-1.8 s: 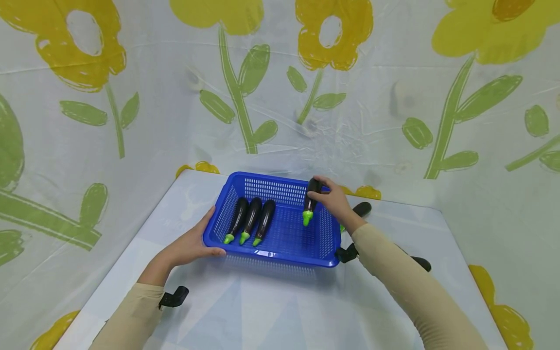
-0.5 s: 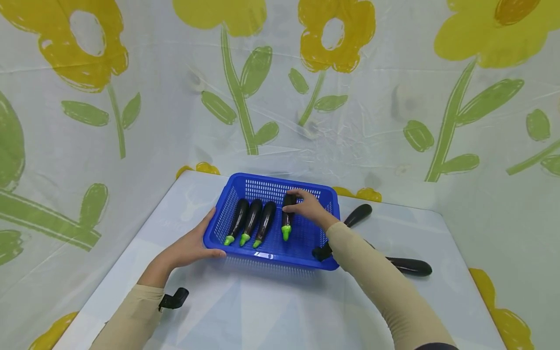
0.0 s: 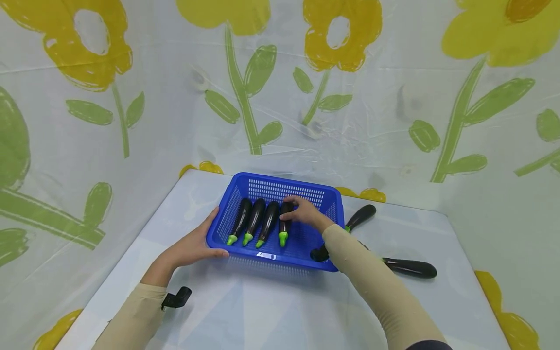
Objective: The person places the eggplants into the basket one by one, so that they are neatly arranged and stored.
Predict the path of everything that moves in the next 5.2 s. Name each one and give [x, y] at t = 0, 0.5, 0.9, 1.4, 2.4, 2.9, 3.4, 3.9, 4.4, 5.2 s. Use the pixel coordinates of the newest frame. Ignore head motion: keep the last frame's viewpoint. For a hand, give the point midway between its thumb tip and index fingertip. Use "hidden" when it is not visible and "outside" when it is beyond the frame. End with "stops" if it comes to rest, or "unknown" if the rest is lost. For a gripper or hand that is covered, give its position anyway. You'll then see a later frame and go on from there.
right hand: [280, 209] [280, 211] [285, 207] [294, 202] [308, 192] [320, 192] [333, 190] [346, 195] [363, 204] [364, 208]

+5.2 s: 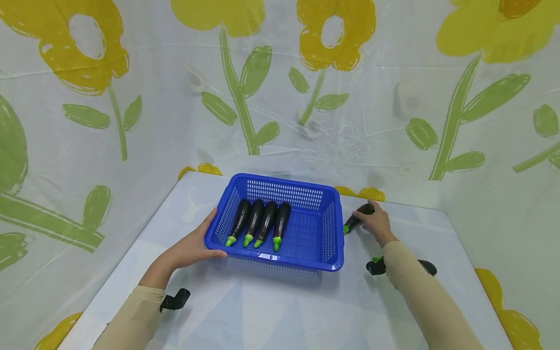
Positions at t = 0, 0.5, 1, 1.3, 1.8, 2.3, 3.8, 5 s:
dark purple eggplant with green stem: [358, 217] [358, 217] [358, 218] [359, 218] [359, 219] [360, 219] [352, 204] [311, 207]
right hand: [363, 207] [363, 208] [364, 209] [364, 209] [365, 208] [364, 208] [356, 191] [311, 193]

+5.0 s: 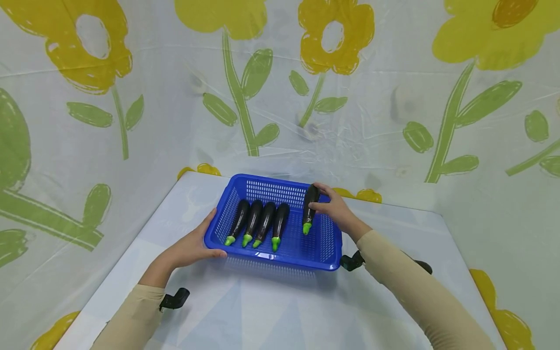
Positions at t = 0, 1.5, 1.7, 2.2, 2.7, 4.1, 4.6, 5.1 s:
dark purple eggplant with green stem: [310, 207] [293, 229] stops
right hand: [310, 194] [290, 215] [290, 215] [295, 211] [303, 205] [343, 203] [363, 218] [379, 228]

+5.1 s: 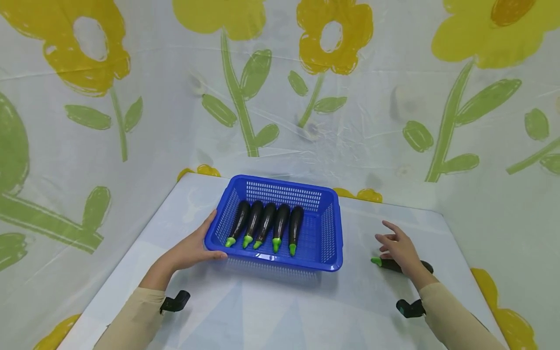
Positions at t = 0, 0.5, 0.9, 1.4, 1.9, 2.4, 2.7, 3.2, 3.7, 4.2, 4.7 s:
long dark eggplant with small green stem: [403, 266] [403, 266] [403, 266] [403, 266] [404, 266] [399, 261] [399, 255] [400, 245] [397, 239] [392, 234] [389, 234]
right hand: [380, 228] [400, 240] [417, 253] [428, 263] [419, 264] [416, 261] [418, 254] [423, 241] [419, 232] [411, 228] [403, 223]

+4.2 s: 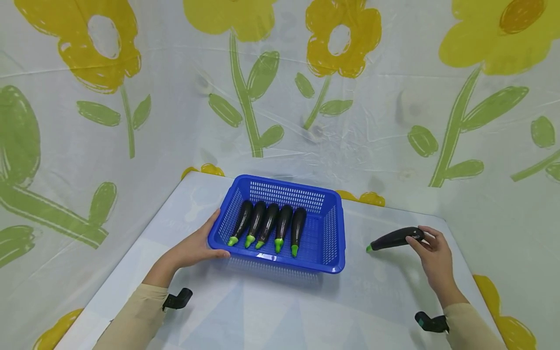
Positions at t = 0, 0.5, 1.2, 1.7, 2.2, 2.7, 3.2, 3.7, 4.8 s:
long dark eggplant with small green stem: [396, 238] [392, 237] [382, 233] [376, 228] [371, 221] [361, 219] [352, 213] [332, 214] [314, 221]
right hand: [414, 232] [406, 227] [397, 219] [391, 213] [384, 204] [373, 198] [364, 192] [340, 192] [315, 198]

